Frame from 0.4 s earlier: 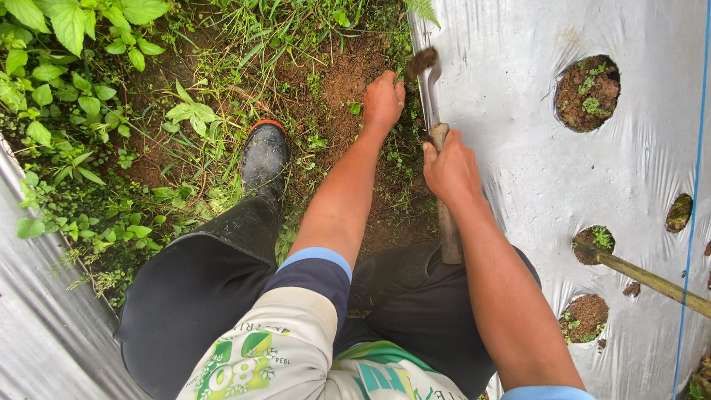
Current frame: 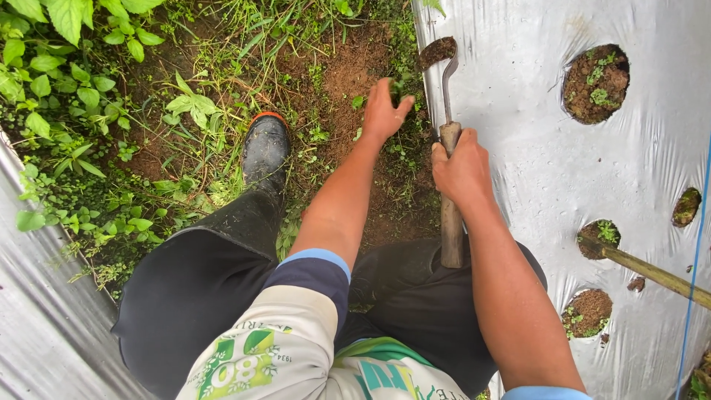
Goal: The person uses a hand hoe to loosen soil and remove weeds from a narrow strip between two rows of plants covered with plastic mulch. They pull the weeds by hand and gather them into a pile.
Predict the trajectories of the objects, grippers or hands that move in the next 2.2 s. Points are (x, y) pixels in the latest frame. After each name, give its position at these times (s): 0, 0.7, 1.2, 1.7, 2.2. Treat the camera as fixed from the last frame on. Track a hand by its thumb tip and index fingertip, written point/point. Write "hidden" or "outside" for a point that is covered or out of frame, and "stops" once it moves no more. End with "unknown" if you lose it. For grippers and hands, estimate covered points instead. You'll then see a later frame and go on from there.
hand hoe with wooden handle: (451, 144) (443, 156) (441, 161) (448, 160) (450, 156)
small green leafy weed: (358, 101) (358, 101) (358, 101) (351, 88) (364, 121)
left hand: (410, 99)/(394, 84) (392, 109)/(387, 103) (395, 116)/(391, 112) (387, 115)/(375, 89) (382, 135)/(383, 132)
right hand: (442, 145)/(457, 147) (429, 156)/(442, 158) (425, 159)/(447, 155) (433, 159)/(448, 160) (439, 153)/(452, 154)

